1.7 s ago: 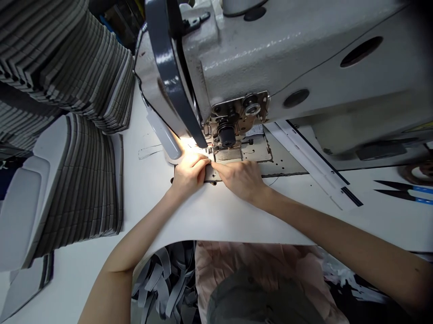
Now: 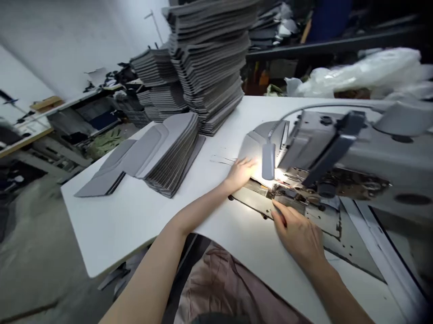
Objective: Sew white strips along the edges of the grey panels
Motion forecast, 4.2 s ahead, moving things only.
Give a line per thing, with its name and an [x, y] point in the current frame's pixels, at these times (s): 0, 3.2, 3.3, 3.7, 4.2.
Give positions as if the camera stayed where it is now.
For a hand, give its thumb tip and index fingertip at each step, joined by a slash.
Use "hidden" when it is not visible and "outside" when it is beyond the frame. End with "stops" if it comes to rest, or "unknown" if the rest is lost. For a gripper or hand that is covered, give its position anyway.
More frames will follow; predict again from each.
large grey fabric panel: [260, 147] [229, 248] [234, 247] [225, 248] [227, 237]
left hand: [251, 169]/[257, 168] [275, 193]/[268, 186] unknown
right hand: [278, 212]/[275, 202] [280, 220]/[270, 225] [279, 219]/[269, 224] [274, 218]/[266, 222] [320, 233]/[311, 234]

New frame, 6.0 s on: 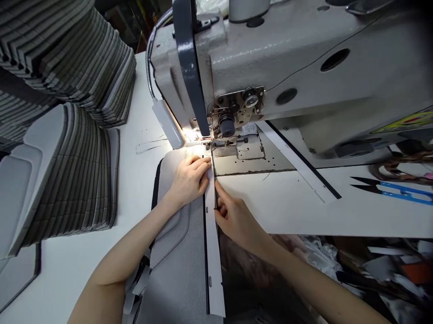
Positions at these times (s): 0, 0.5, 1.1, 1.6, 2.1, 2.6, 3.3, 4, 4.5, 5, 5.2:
large grey fabric panel: [181, 238] [180, 226] [180, 213] [180, 205] [178, 190] [177, 178] [174, 166] [173, 163] [171, 163] [174, 158] [173, 156]
white strip with black edge: [213, 238] [210, 217] [211, 195] [209, 180] [208, 169] [210, 161] [209, 153] [208, 151] [208, 154] [208, 151] [208, 149]
left hand: [205, 173]/[213, 170] [206, 164]/[211, 163] [208, 166]/[212, 168] [209, 165]/[212, 167] [209, 165]/[210, 170] [209, 158]/[209, 163] [209, 157]/[210, 162] [210, 164]/[210, 169] [206, 170]/[210, 174] [200, 167]/[213, 166] [202, 162]/[211, 161]
right hand: [217, 211]/[210, 181] [214, 198]/[210, 171] [215, 190]/[213, 172] [217, 197]/[213, 176] [217, 198]/[213, 174] [214, 200]/[217, 172] [212, 185]/[221, 154] [214, 176]/[219, 143] [214, 177]/[213, 173] [221, 179]/[211, 178] [221, 175]/[211, 173]

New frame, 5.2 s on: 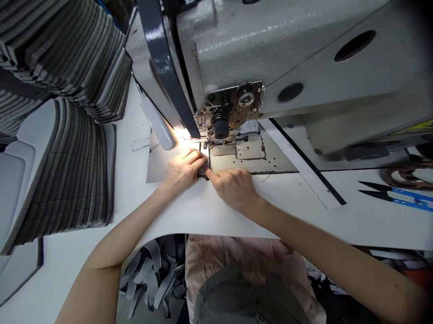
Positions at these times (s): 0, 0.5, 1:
large grey fabric panel: [168, 155] [165, 149] [165, 141]
left hand: [198, 162]/[208, 160] [197, 159]/[207, 156] [194, 147]/[202, 149]
right hand: [218, 175]/[208, 173] [218, 163]/[206, 156] [218, 165]/[209, 165]

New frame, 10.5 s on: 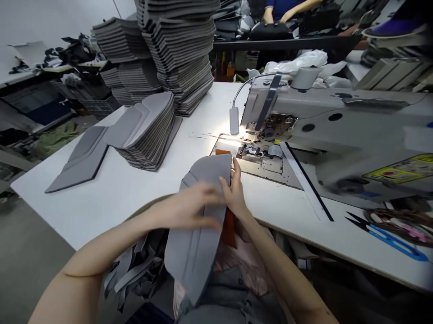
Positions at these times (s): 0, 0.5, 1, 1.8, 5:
grey stitched padded panel: [198, 225] [207, 203] [216, 189] [220, 174] [247, 187]
orange leather strip: [229, 212] [230, 206] [230, 207] [234, 196] [235, 190]
white strip with black edge: [306, 182] [306, 182] [306, 182] [306, 182] [220, 185]
left hand: [217, 216]/[225, 204] [232, 154]/[229, 150] [234, 154]/[230, 153] unknown
right hand: [221, 176]/[230, 157] [229, 183]/[230, 167] [230, 183]/[226, 172] [237, 176]/[234, 165] [221, 212]/[226, 214]

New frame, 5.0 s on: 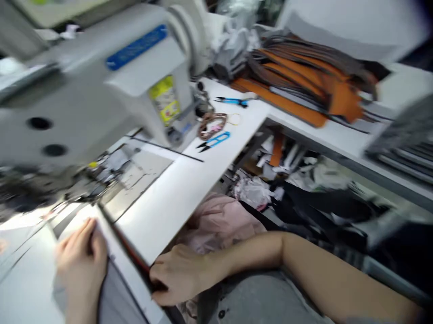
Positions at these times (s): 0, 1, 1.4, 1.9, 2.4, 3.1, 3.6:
grey stitched padded panel: [112, 283] [101, 316] [100, 317] [101, 314] [97, 307] [93, 293] [85, 276]
white strip with black edge: [125, 265] [127, 282] [127, 282] [127, 278] [121, 272] [115, 259] [109, 246]
left hand: [101, 235]/[100, 215] [107, 241]/[107, 225] [100, 240]/[106, 222] [104, 241]/[108, 222] [101, 233]/[107, 220] [96, 231]/[104, 215] [99, 236]/[104, 221]
right hand: [149, 303]/[158, 284] [159, 272]/[129, 291] [160, 272]/[129, 290] [163, 279]/[130, 263] [158, 278]/[124, 256] [143, 272]/[126, 249] [139, 266]/[127, 242]

